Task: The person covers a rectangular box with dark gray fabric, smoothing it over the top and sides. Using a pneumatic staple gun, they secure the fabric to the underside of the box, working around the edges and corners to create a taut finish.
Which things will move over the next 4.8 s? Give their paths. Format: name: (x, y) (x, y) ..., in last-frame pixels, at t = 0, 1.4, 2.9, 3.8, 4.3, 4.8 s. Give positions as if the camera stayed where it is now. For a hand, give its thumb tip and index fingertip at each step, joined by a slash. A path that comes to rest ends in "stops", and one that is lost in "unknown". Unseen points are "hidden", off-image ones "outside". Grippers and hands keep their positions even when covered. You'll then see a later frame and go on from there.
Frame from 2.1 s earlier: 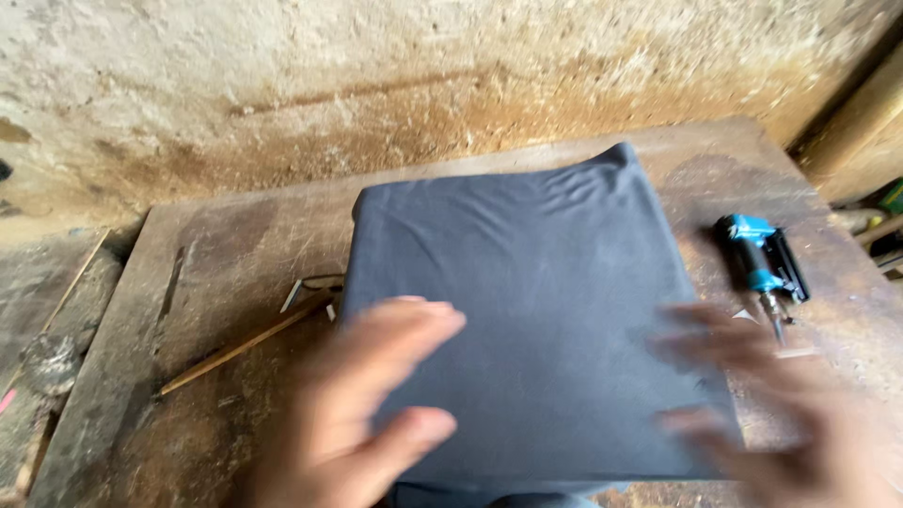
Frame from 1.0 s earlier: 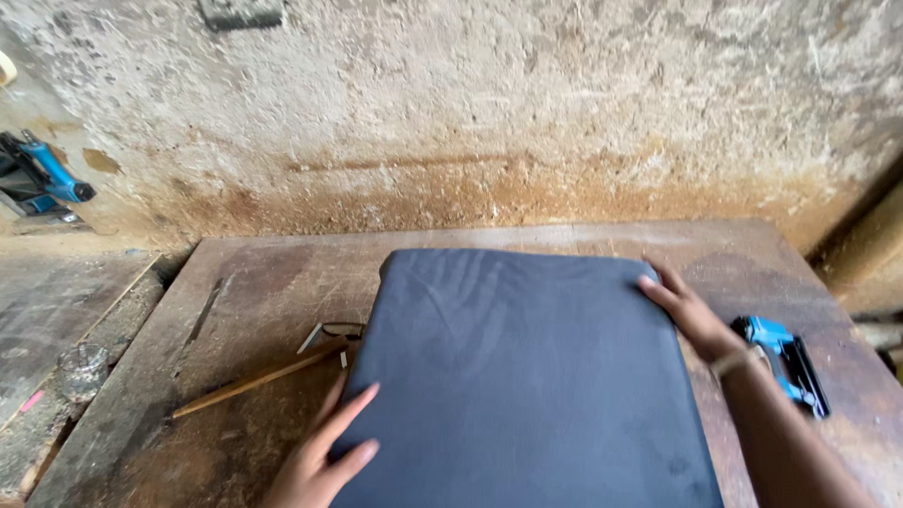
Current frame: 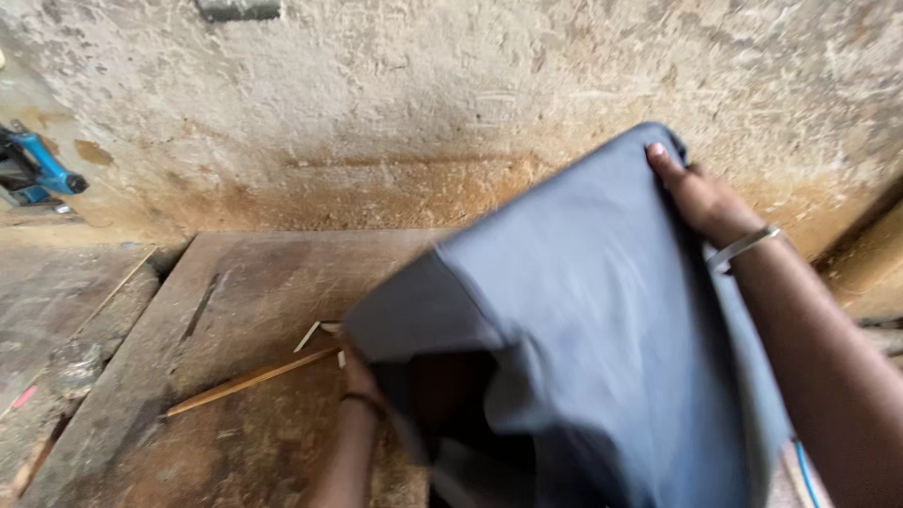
dark gray fabric: (578, 325) (562, 345) (575, 324) (562, 326) (548, 326) (567, 332)
printed plywood box: (451, 409) (531, 463) (530, 437) (517, 450) (502, 450) (556, 473)
left hand: (340, 327)/(373, 312) (427, 424)/(358, 346) (383, 358)/(389, 350) (437, 248)/(446, 267) (419, 260)/(414, 244) (677, 419)/(682, 352)
right hand: (656, 152)/(679, 179) (665, 502)/(687, 433) (679, 475)/(681, 434) (726, 493)/(709, 462) (719, 507)/(712, 482) (710, 503)/(716, 492)

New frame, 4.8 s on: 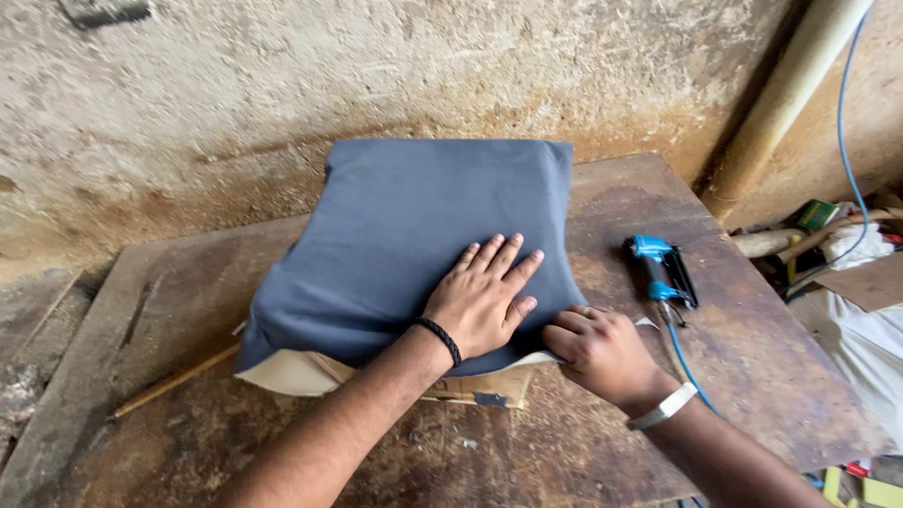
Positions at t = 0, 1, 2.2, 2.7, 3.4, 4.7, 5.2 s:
dark gray fabric: (430, 247) (427, 243) (461, 235) (465, 239) (437, 244) (480, 238) (494, 246)
printed plywood box: (480, 388) (506, 361) stops
blue pneumatic staple gun: (660, 271) (660, 271) (668, 269) (653, 274) (655, 350) (673, 418) (678, 432)
left hand: (529, 300)/(530, 249) (560, 331)/(563, 293) (609, 268)/(594, 265) (606, 263)/(591, 265) (622, 258)/(594, 249) (422, 288)/(407, 249) (435, 300)/(430, 256)
right hand: (562, 359)/(561, 347) (574, 349)/(564, 337) (641, 309)/(654, 292) (615, 307)/(651, 291) (627, 370)/(633, 375) (637, 427)/(649, 394) (414, 385)/(401, 385)

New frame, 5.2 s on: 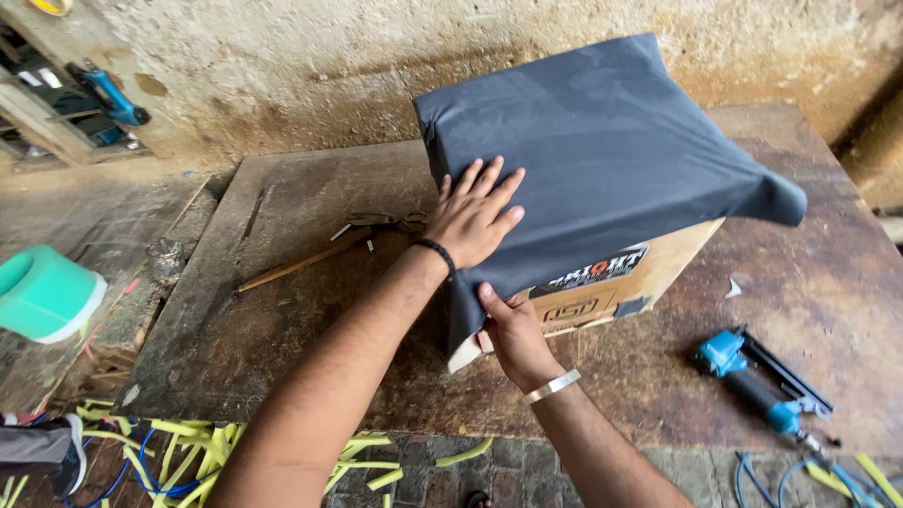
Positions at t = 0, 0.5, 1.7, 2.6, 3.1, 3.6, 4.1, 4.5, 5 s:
dark gray fabric: (586, 162) (564, 160) (575, 161) (562, 153) (566, 133) stops
blue pneumatic staple gun: (758, 378) (758, 378) (649, 373) (566, 343) (647, 354) (681, 374) (681, 374) (645, 369) (701, 290)
left hand: (518, 210)/(518, 169) (492, 276)/(516, 208) (478, 291)/(516, 213) (534, 261)/(532, 178) (598, 224)/(630, 180) (601, 217)/(627, 175) (606, 251)/(654, 215) (595, 248)/(651, 215) (591, 255)/(656, 212)
right hand: (487, 289)/(475, 288) (489, 292)/(480, 288) (638, 391)/(665, 371) (552, 362)/(558, 346) (623, 367)/(640, 339) (642, 243)/(629, 257) (599, 264)/(590, 275) (644, 384)/(653, 353) (671, 293)/(681, 283)

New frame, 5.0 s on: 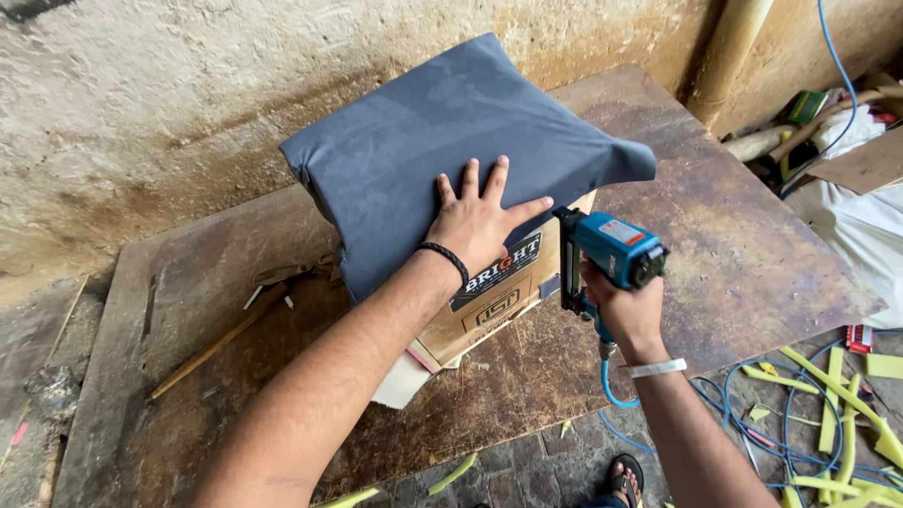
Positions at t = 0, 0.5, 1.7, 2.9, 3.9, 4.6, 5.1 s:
dark gray fabric: (444, 141) (442, 148) (423, 185) (453, 209) (447, 193) (454, 199) (455, 186)
printed plywood box: (494, 294) (494, 294) (568, 251) (594, 291) (590, 300) stops
blue pneumatic staple gun: (607, 258) (531, 301) (693, 305) (723, 297) (723, 297) (671, 297) (690, 206)
left hand: (505, 254)/(549, 198) (526, 212)/(538, 170) (585, 194)/(586, 156) (578, 149)/(561, 111) (613, 205)/(619, 169) (592, 179)/(614, 158) (589, 187)/(618, 152)
right hand: (586, 267)/(592, 255) (510, 316)/(520, 300) (676, 331)/(669, 297) (646, 167)/(624, 170) (605, 178)/(590, 190) (653, 309)/(662, 309) (654, 239)/(645, 226)

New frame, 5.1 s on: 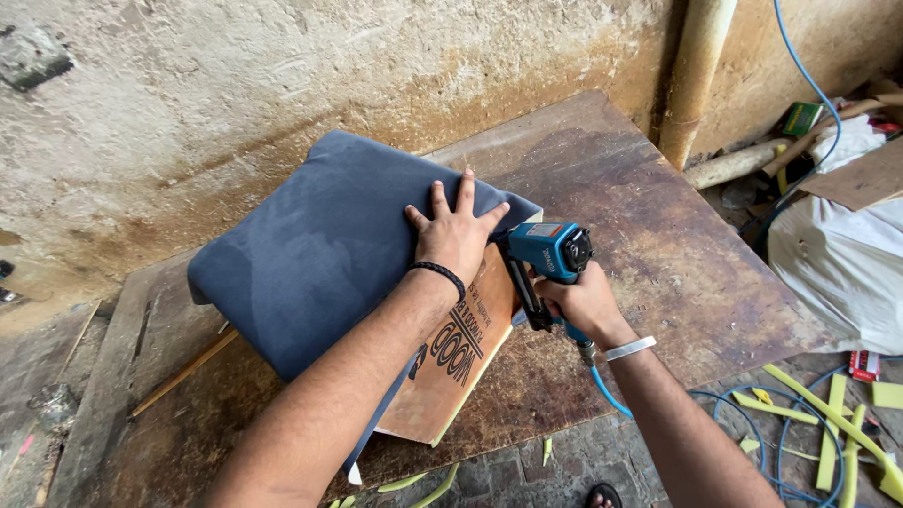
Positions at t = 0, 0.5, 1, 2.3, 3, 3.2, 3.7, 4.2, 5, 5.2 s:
dark gray fabric: (339, 240) (362, 249) (367, 255) (376, 257) (372, 259) (363, 268) (353, 258) (362, 235) stops
blue pneumatic staple gun: (546, 264) (565, 298) (585, 361) (606, 343) (448, 427) (434, 447) (485, 393) (585, 346) (592, 363) (586, 349)
left hand: (473, 237)/(504, 203) (384, 256)/(374, 211) (341, 287)/(328, 246) (386, 411)/(407, 341) (377, 428)/(409, 363) (368, 391)/(414, 353) (426, 289)/(400, 242) (424, 274)/(421, 230) (439, 308)/(460, 272) (441, 312)/(462, 260)
right hand: (536, 289)/(530, 275) (566, 325)/(573, 306) (422, 395)/(405, 402) (603, 376)/(612, 340) (455, 467)/(457, 450) (446, 486)/(447, 468) (487, 433)/(503, 422) (551, 352)/(551, 339) (456, 328)/(452, 337) (561, 377)/(579, 335)

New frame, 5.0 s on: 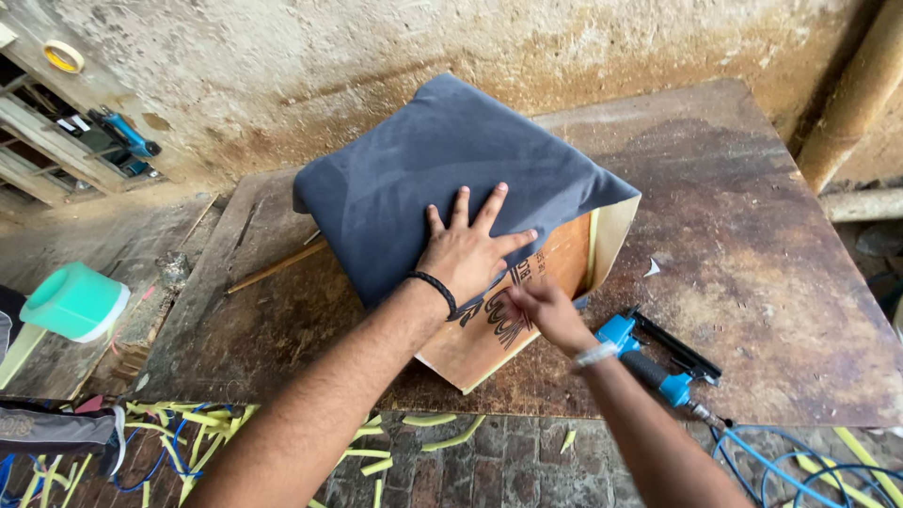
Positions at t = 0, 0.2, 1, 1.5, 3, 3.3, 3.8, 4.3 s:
dark gray fabric: (444, 176) (444, 174) (441, 176) (443, 176) (411, 223) (426, 206) (421, 204) (409, 212)
blue pneumatic staple gun: (652, 357) (648, 346) (582, 279) (545, 301) (455, 383) (463, 374) (385, 425) (381, 406)
left hand: (503, 265)/(532, 234) (504, 270)/(537, 222) (498, 269)/(535, 204) (485, 294)/(527, 201) (414, 374)/(376, 328) (419, 329)/(412, 319) (427, 314)/(411, 307) (398, 305)/(392, 299)
right hand: (515, 291)/(509, 300) (611, 370)/(643, 332) (572, 299)/(570, 284) (540, 324)/(544, 311) (477, 399)/(485, 367) (481, 395)/(488, 378) (432, 469)/(418, 396) (413, 441)/(417, 386)

